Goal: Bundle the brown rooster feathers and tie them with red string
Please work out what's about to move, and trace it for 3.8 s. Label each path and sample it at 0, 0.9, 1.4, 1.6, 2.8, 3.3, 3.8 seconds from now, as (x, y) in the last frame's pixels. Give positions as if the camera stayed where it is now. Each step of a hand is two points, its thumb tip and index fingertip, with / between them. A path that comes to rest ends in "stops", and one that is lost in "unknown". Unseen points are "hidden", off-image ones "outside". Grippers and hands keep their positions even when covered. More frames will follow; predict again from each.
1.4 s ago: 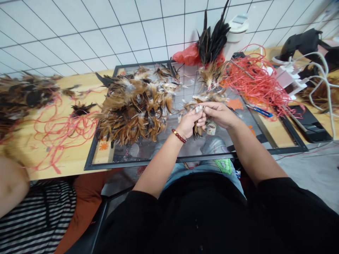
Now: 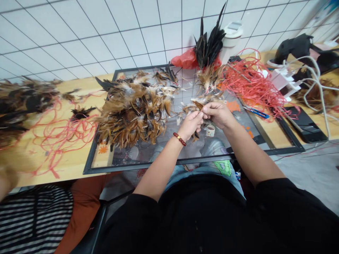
small bundle of brown rooster feathers: (198, 126) (192, 121) (191, 121) (192, 122) (196, 116) (198, 117) (202, 121)
left hand: (207, 110)/(205, 118) (194, 106)/(195, 113) (192, 105)/(193, 112) (191, 106)/(193, 112) (194, 106)/(195, 111) (197, 113)/(196, 119) (205, 114)/(204, 121)
right hand: (201, 110)/(203, 113) (273, 92)/(269, 91) (269, 98)/(267, 97) (263, 95)/(261, 93) (199, 110)/(197, 112) (204, 108)/(198, 109) (201, 110)/(200, 113)

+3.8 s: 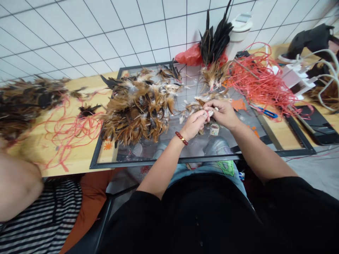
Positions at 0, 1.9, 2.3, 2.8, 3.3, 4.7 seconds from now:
right hand: (204, 109)/(204, 112) (255, 79)/(249, 85) (248, 89)/(256, 68) (209, 113)/(204, 114) (204, 114)/(200, 115) (209, 106)/(209, 107)

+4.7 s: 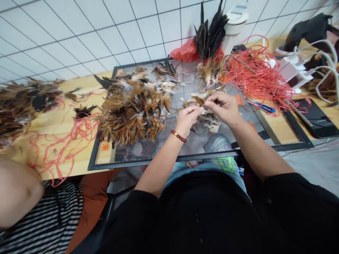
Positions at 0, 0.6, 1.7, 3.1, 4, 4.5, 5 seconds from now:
small bundle of brown rooster feathers: (200, 117) (193, 118) (196, 118) (202, 115) stops
right hand: (204, 103)/(206, 105) (195, 113)/(198, 109) (198, 104)/(203, 107) (204, 104)/(206, 105) (201, 105)/(202, 106) (199, 112)/(198, 110) (201, 111)/(201, 110)

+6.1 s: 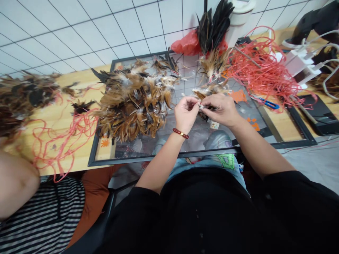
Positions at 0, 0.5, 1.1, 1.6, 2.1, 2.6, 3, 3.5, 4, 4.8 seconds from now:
left hand: (200, 103)/(196, 102) (200, 103)/(198, 104) (199, 98)/(196, 104) (206, 102)/(199, 104) (206, 105)/(203, 105) (206, 106)/(201, 106) (205, 104)/(197, 104) (204, 103)/(197, 99) (197, 100)/(194, 99) (202, 98)/(200, 100)
right hand: (200, 109)/(200, 108) (202, 104)/(198, 103) (208, 100)/(206, 102) (204, 103)/(200, 103) (204, 102)/(198, 99) (204, 104)/(196, 103) (202, 104)/(200, 106) (201, 104)/(202, 106) (201, 109)/(198, 99) (203, 101)/(205, 102)

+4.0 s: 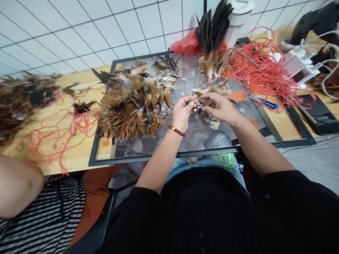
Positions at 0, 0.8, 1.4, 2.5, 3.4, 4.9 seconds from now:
left hand: (196, 100)/(193, 99) (201, 98)/(199, 100) (197, 97)/(194, 103) (203, 98)/(193, 101) (199, 106)/(200, 105) (200, 107)/(199, 107)
right hand: (201, 109)/(198, 99) (202, 101)/(205, 102) (202, 103)/(202, 100) (204, 102)/(204, 106) (202, 104)/(203, 107) (201, 105)/(197, 107)

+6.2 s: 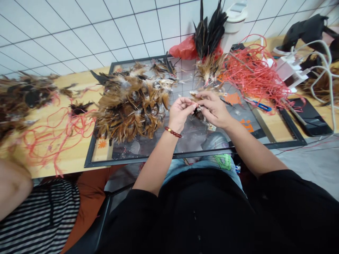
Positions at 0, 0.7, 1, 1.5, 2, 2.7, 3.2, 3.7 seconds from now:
small bundle of brown rooster feathers: (199, 112) (202, 116) (202, 115) (200, 109) (197, 87) (200, 85) (227, 84) hidden
left hand: (198, 104)/(189, 103) (196, 106)/(196, 103) (196, 105)/(196, 105) (201, 105)/(196, 101) (186, 99)/(183, 99) (195, 101)/(194, 108) (197, 107)/(196, 107) (198, 110)/(198, 110)
right hand: (199, 109)/(194, 107) (196, 106)/(196, 107) (197, 104)/(200, 107) (199, 101)/(202, 104) (202, 97)/(205, 96) (197, 105)/(199, 101) (211, 84)/(213, 85) unknown

